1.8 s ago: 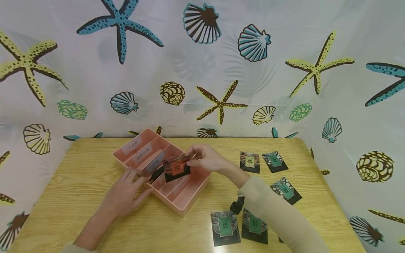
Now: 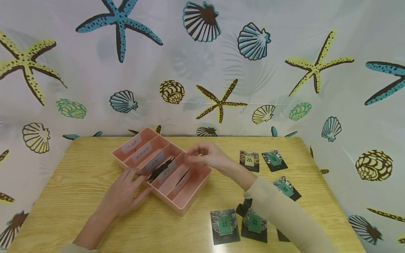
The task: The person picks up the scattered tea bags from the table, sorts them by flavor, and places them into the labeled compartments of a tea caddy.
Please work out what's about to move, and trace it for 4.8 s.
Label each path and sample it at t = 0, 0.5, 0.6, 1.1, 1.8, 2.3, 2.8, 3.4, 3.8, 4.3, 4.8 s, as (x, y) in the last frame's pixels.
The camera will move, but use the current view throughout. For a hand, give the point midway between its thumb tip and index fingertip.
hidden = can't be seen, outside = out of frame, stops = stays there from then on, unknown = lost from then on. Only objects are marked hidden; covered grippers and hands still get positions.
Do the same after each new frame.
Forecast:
right hand: (179, 154) (188, 161) (190, 163) (201, 176) (210, 188) (214, 196) (213, 200) stops

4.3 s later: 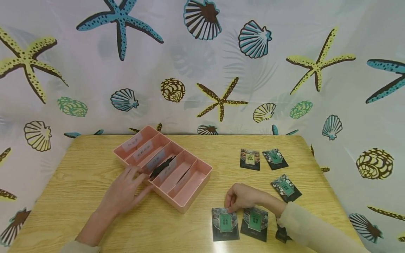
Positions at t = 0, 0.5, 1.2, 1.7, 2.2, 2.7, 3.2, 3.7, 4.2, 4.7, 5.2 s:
black tea bag with green label: (225, 223) (224, 221) (223, 211) (221, 206) (219, 201) (214, 192) (208, 181) (201, 177) (195, 175) (191, 177) (189, 178)
right hand: (215, 201) (216, 199) (215, 192) (215, 188) (213, 184) (211, 176) (207, 168) (202, 165) (197, 162) (190, 162) (188, 163)

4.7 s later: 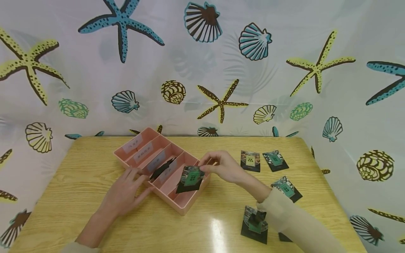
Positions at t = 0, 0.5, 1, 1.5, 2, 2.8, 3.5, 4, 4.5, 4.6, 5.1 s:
black tea bag with green label: (191, 179) (190, 179) (188, 187) (184, 190) stops
black tea bag with green label: (254, 225) (254, 225) (254, 225) (254, 225) (254, 225) (254, 225) (255, 225) (254, 224) (250, 220) (249, 219) (245, 217)
right hand: (190, 163) (188, 164) (185, 172) (189, 170) (206, 177) (229, 192) (235, 201) (234, 204) (229, 201) (228, 200) (224, 195)

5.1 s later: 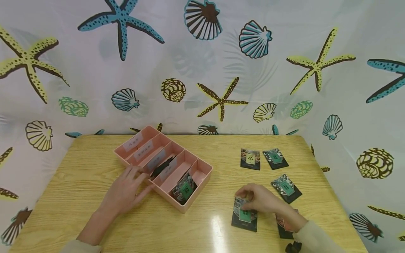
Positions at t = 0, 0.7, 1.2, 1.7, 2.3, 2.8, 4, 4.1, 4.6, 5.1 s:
right hand: (224, 193) (239, 191) (240, 196) (235, 193) (227, 193) (228, 198) (229, 200) (229, 199) (230, 195) (229, 192)

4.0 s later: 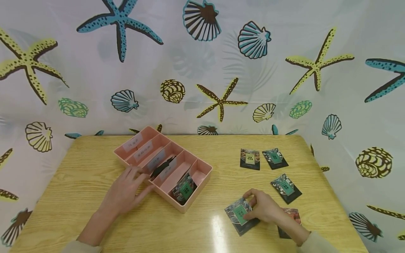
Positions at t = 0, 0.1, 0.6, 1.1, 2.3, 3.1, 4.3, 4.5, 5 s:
black tea bag with green label: (242, 216) (242, 216) (242, 214) (240, 209) (223, 196) (210, 185) (188, 178) (187, 181) (187, 184)
right hand: (229, 200) (230, 200) (230, 196) (229, 192) (219, 183) (206, 172) (188, 166) (185, 167) (183, 167)

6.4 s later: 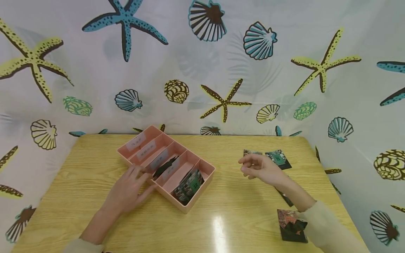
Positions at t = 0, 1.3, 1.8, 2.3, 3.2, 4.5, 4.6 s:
floral tea bag with teal label: (289, 196) (289, 196) (289, 196) (289, 191) (290, 192) (284, 188) (283, 186)
right hand: (226, 161) (262, 167) (269, 170) (271, 174) (270, 178) (268, 171) (266, 170)

